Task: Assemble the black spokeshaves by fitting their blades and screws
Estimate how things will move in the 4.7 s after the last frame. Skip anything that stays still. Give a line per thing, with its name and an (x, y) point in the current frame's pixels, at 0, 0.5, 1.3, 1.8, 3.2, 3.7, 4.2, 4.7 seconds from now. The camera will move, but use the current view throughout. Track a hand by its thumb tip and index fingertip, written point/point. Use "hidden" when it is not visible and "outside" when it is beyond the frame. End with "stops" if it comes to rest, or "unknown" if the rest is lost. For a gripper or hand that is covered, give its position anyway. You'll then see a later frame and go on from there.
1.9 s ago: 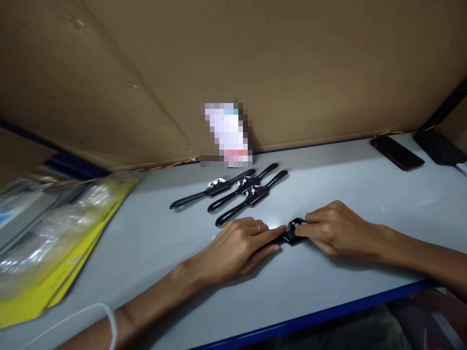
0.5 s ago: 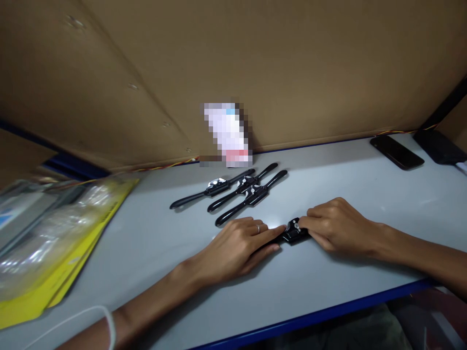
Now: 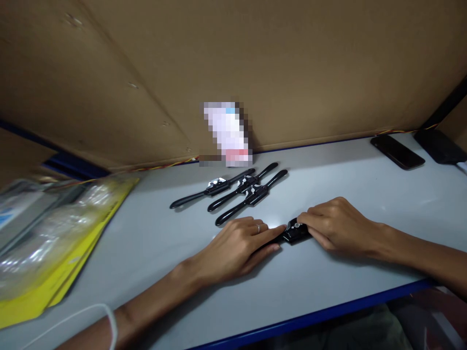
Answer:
right hand: (313, 224)/(306, 230) (315, 225)/(308, 233) (312, 227)/(303, 234) (314, 219)/(309, 227) (311, 227)/(301, 232) (314, 225)/(307, 232) (313, 226)/(308, 236) (295, 234)/(299, 228)

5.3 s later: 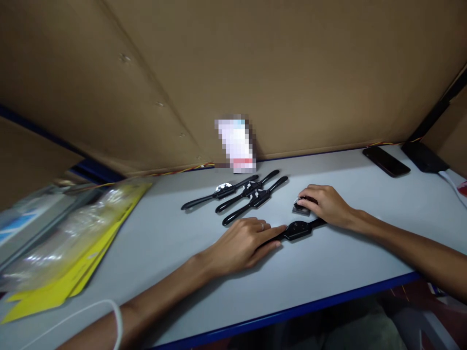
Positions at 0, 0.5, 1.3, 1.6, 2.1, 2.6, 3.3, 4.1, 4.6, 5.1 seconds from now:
black spokeshave: (298, 230) (297, 230) (298, 230) (298, 231) (293, 228) (338, 163) (340, 168) stops
black spokeshave: (260, 198) (260, 198) (260, 198) (260, 198) (260, 198) (259, 196) (259, 194) (285, 237) (280, 239) (284, 238)
slotted steel blade: (301, 210) (306, 196) stops
black blade cap: (301, 204) (303, 198) (307, 197) (310, 185) stops
left hand: (279, 241)/(286, 229) (279, 242)/(287, 228) (280, 240)/(287, 227) (279, 241)/(288, 227) (278, 236)/(281, 231) (256, 202)/(249, 201) (257, 203)/(248, 211) (281, 249)/(262, 245) stops
right hand: (298, 200)/(298, 204) (301, 193)/(303, 198) (304, 187)/(306, 190) (313, 176)/(312, 179) (301, 225)/(301, 231) (337, 162)/(341, 168) (317, 182)/(319, 182) (304, 187)/(309, 197) (287, 233)/(288, 232) (298, 237)/(291, 242)

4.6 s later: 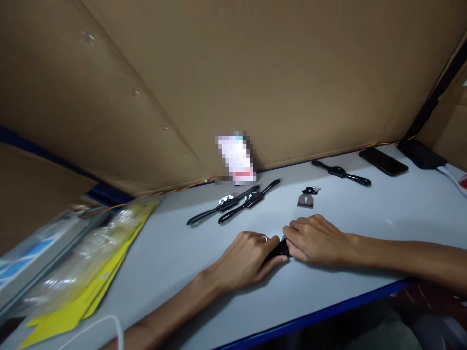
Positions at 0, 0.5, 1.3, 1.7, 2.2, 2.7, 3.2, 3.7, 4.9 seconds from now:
black blade cap: (289, 244) (288, 245) (288, 245) (288, 245) (288, 245) (288, 245) (289, 243) (300, 201) (317, 198)
silver thumb screw: (286, 240) (285, 242) (284, 244) (283, 245) (285, 243) (286, 244) (287, 241) hidden (321, 180)
right hand: (290, 241)/(291, 240) (301, 244)/(295, 250) (301, 243)/(286, 246) (299, 243)/(288, 247) (301, 247)/(289, 254) (296, 247)/(291, 249) (284, 242)/(292, 241) (299, 204)/(305, 203) (322, 176)/(331, 189)

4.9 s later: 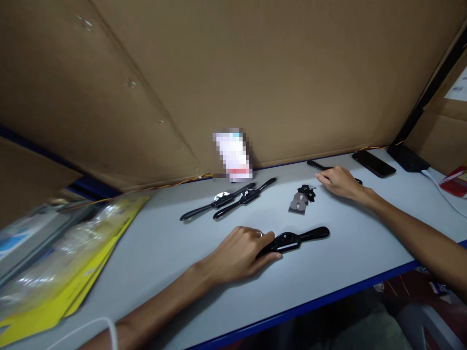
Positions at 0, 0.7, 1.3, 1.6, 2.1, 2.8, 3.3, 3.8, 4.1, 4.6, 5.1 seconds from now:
black spokeshave: (287, 242) (265, 210) (272, 205) (272, 205) (273, 205) (274, 202) (297, 179) stops
black spokeshave: (249, 196) (249, 196) (248, 196) (249, 195) (249, 197) (252, 197) (252, 198) (274, 212) (291, 240) (286, 238) (285, 239)
left hand: (282, 254)/(264, 253) (259, 218)/(248, 226) (244, 203)/(237, 198) (246, 204)/(240, 206) (248, 204)/(238, 212) (248, 205)/(239, 210) (246, 206)/(238, 210) (259, 222)/(254, 226) (277, 248)/(266, 250) stops
right hand: (317, 176)/(325, 188) (315, 178)/(327, 190) (310, 181)/(315, 189) (293, 206)/(292, 205) (292, 209)/(286, 211) (294, 206)/(286, 204) (308, 186)/(304, 183) unknown

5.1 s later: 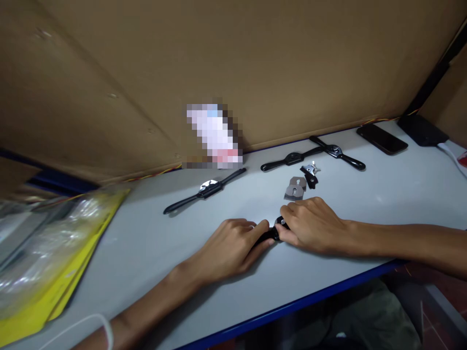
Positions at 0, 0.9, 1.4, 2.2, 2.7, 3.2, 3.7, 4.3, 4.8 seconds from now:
slotted steel blade: hidden hidden hidden hidden hidden (278, 225) (288, 207) (298, 189) (297, 189)
black blade cap: (281, 227) (281, 227) (281, 227) (281, 227) (281, 227) (283, 230) (282, 225) (300, 185) (298, 184)
right hand: (278, 224)/(288, 222) (300, 221)/(292, 226) (299, 223)/(291, 230) (299, 222)/(290, 228) (281, 231)/(286, 224) (282, 241)/(285, 227) (279, 227)/(289, 223) (299, 177)/(305, 180) (303, 180)/(301, 183)

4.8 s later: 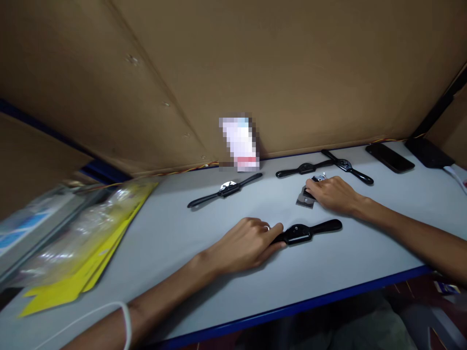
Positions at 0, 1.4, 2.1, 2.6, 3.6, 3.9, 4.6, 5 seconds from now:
black spokeshave: (297, 234) (273, 197) stops
black spokeshave: (230, 189) (230, 189) (231, 190) (278, 200) (283, 234) (282, 239) stops
left hand: (284, 241)/(272, 242) (259, 200)/(252, 201) (241, 189)/(238, 185) (267, 211)/(268, 204) (291, 247)/(275, 233) (295, 251)/(282, 233) (291, 256)/(285, 240) (291, 256)/(288, 238)
right hand: (313, 189)/(310, 192) (324, 170)/(324, 166) (324, 169)/(323, 166) (323, 170)/(323, 166) (294, 218)/(293, 219) (285, 236)/(287, 235) (289, 238)/(280, 240) (291, 236)/(287, 246)

